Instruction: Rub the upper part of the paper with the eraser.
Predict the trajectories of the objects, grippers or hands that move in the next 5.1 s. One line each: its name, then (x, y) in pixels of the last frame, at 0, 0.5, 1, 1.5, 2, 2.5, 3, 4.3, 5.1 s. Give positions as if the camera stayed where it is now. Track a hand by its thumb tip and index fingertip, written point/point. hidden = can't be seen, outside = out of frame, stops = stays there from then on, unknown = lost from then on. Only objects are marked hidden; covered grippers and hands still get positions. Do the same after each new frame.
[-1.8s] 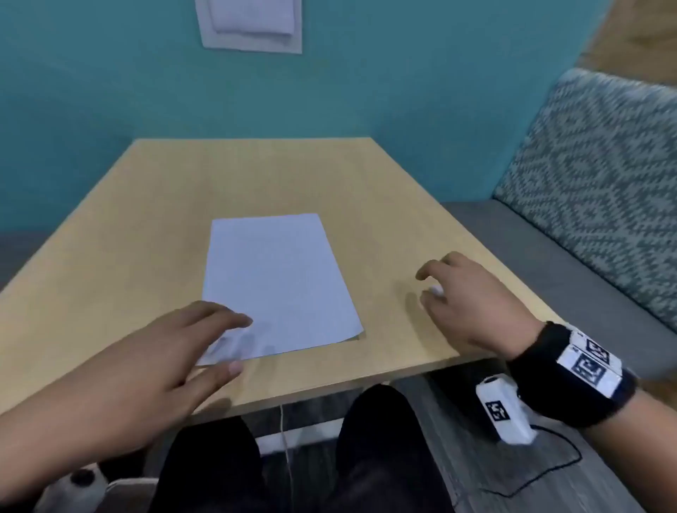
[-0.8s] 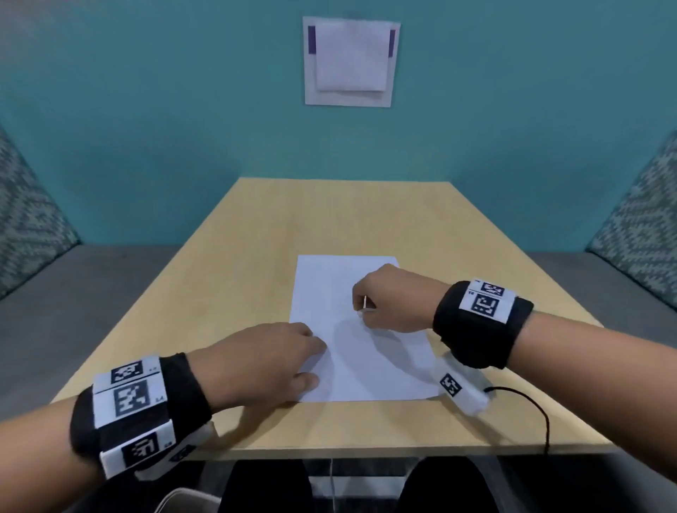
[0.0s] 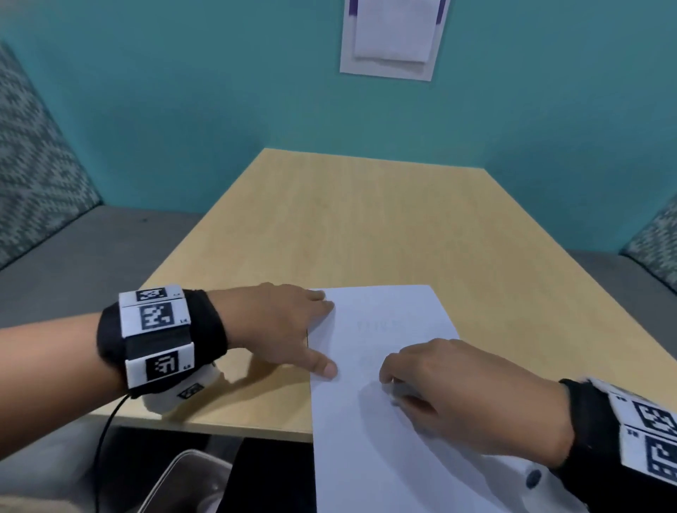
white sheet of paper: (391, 397) (406, 392) (401, 384) (401, 381) (384, 381) (392, 386) (393, 388) (396, 396) (395, 398)
small white eraser: (389, 388) (354, 328) (350, 325) (354, 324) (372, 318) (358, 311) (343, 329) (357, 329) (372, 309)
left hand: (339, 371)/(328, 309) (338, 388)/(328, 307) (338, 385)/(329, 293) (340, 386)/(329, 295) (326, 380)/(328, 296) (331, 390)/(326, 294) stops
right hand: (402, 384)/(390, 394) (366, 327)/(350, 317) (358, 329)/(357, 324) (357, 330)/(363, 329) (384, 323)/(379, 319) (358, 315)/(362, 308) (345, 333)/(344, 326) (362, 332)/(366, 331) (379, 312)/(379, 312)

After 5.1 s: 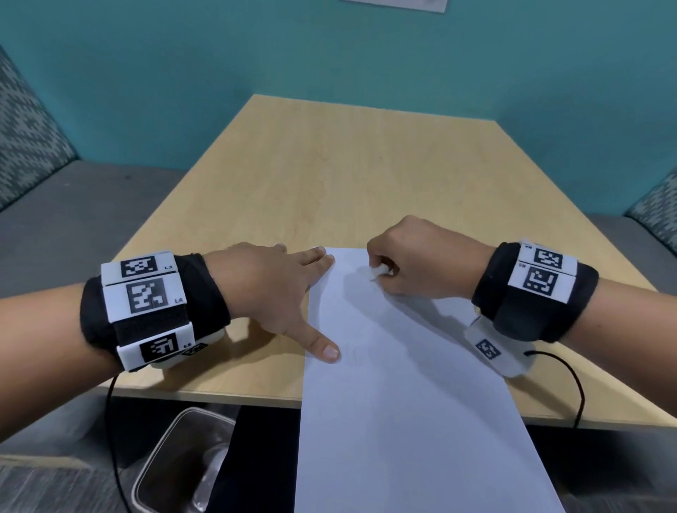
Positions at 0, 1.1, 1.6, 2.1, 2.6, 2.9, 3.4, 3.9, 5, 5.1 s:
small white eraser: (379, 272) (383, 275) (379, 280) (383, 276) (371, 279) (367, 278) (404, 275) (394, 275) (390, 284) (387, 292)
left hand: (338, 359)/(331, 255) (362, 349)/(352, 256) (364, 349)/(354, 255) (361, 350)/(352, 254) (363, 348)/(346, 249) (363, 348)/(346, 249) (359, 350)/(351, 254) (370, 343)/(364, 254) stops
right hand: (386, 275)/(386, 275) (390, 276)/(388, 275) (387, 284)/(385, 282) (390, 280)/(392, 278) (377, 281)/(375, 279) (372, 284)/(373, 280) (410, 278)/(407, 272) (401, 280)/(398, 275) (397, 289)/(399, 284) (398, 297)/(399, 292)

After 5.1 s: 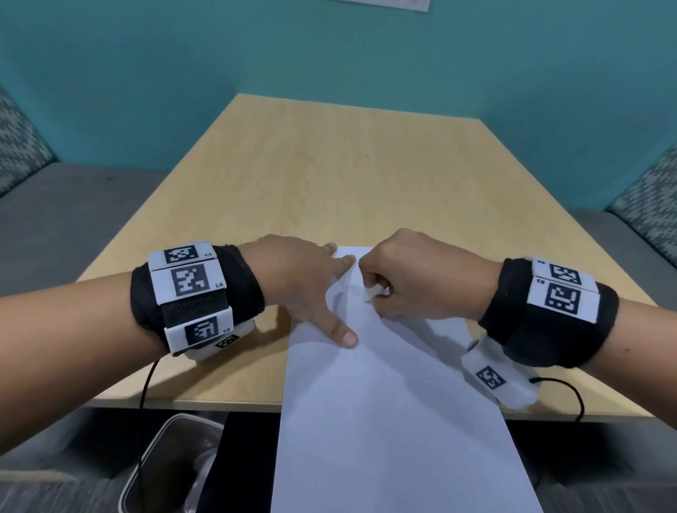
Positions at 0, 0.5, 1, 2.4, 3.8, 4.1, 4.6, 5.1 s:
small white eraser: (373, 292) (386, 275) (383, 286) (415, 289) (396, 290) (401, 286) (408, 282) (399, 290)
left hand: (357, 346)/(354, 256) (359, 344)/(355, 254) (360, 346)/(359, 258) (378, 348)/(366, 257) (382, 350)/(377, 257) stops
right hand: (385, 297)/(385, 292) (393, 283)/(392, 278) (390, 291)/(390, 286) (423, 296)/(425, 292) (407, 293)/(405, 291) (410, 291)/(412, 289) (417, 290)/(418, 287) (406, 296)/(409, 292)

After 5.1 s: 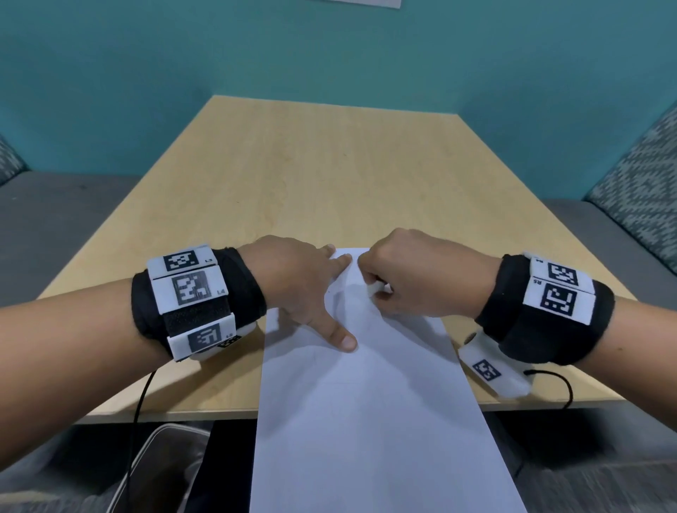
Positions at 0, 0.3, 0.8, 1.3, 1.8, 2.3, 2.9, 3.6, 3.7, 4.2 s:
white sheet of paper: (362, 366) (363, 366) (362, 367) (356, 367) (356, 367) (357, 366) (356, 367) (338, 365) stops
small white eraser: (376, 288) (367, 282) (400, 272) (393, 274) (389, 287) (398, 274) (399, 282) (413, 294) (405, 278) (406, 279)
left hand: (358, 350)/(352, 256) (358, 347)/(350, 254) (376, 336)/(360, 259) (374, 350)/(365, 252) (374, 353)/(370, 253) (374, 350)/(365, 252) (374, 353)/(367, 254) (371, 353)/(374, 256) (373, 354)/(378, 257) (377, 355)/(377, 256)
right hand: (382, 294)/(386, 289) (374, 289)/(374, 282) (407, 276)/(406, 272) (401, 281)/(400, 278) (400, 292)/(398, 288) (404, 282)/(406, 279) (405, 290)/(402, 283) (413, 299)/(417, 291) (406, 286)/(407, 277) (415, 283)/(415, 282)

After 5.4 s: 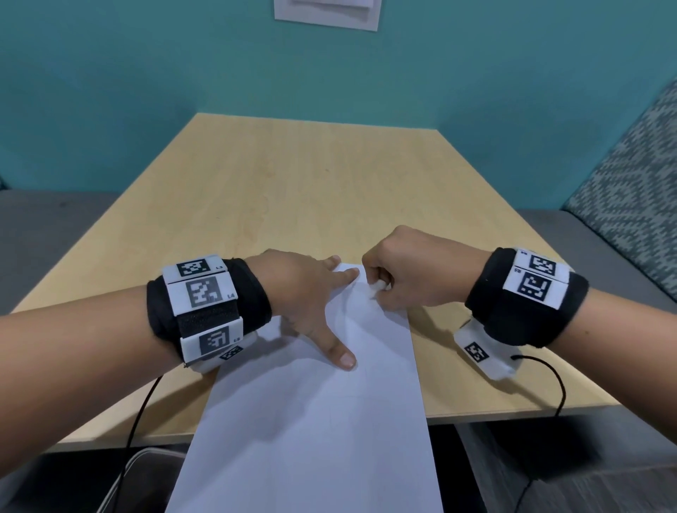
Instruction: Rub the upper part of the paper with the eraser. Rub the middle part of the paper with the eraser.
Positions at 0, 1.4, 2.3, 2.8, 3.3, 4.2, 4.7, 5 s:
white sheet of paper: (315, 379) (351, 366) stops
small white eraser: (377, 288) (335, 314) (299, 309) (294, 332) (298, 308) (310, 319) (289, 332) (296, 315)
left hand: (353, 368)/(358, 267) (275, 389)/(278, 278) (274, 388)/(275, 274) (275, 390)/(281, 278) (276, 389)/(282, 277) (276, 392)/(286, 280) stops
right hand: (384, 294)/(383, 291) (342, 323)/(341, 311) (302, 312)/(304, 309) (299, 335)/(299, 332) (300, 310)/(303, 307) (310, 322)/(310, 322) (295, 335)/(295, 334) (302, 317)/(307, 315)

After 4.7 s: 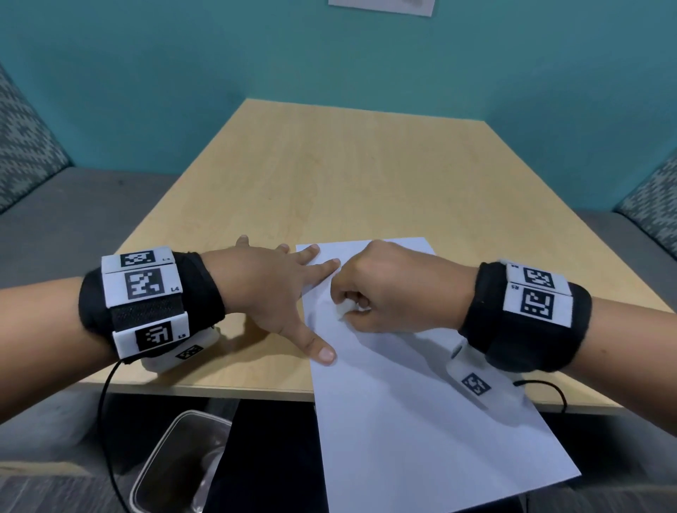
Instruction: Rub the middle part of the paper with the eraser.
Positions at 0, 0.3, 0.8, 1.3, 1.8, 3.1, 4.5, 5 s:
white sheet of paper: (403, 348) (403, 347) (398, 347) (396, 348) (395, 350) (395, 349) (392, 352) (385, 351)
small white eraser: (345, 308) (351, 292) (399, 302) (370, 303) (374, 286) (390, 294) (412, 297) (390, 280)
left hand: (332, 362)/(338, 263) (333, 361)/(340, 259) (343, 356)/(348, 256) (348, 360)/(354, 259) (348, 362)/(354, 258) (347, 361)/(353, 259) (344, 360)/(353, 258) (364, 356)/(376, 257)
right hand: (350, 311)/(351, 310) (357, 295)/(362, 294) (405, 306)/(403, 302) (375, 309)/(372, 301) (382, 291)/(376, 286) (395, 299)/(397, 299) (420, 301)/(414, 300) (395, 279)/(386, 275)

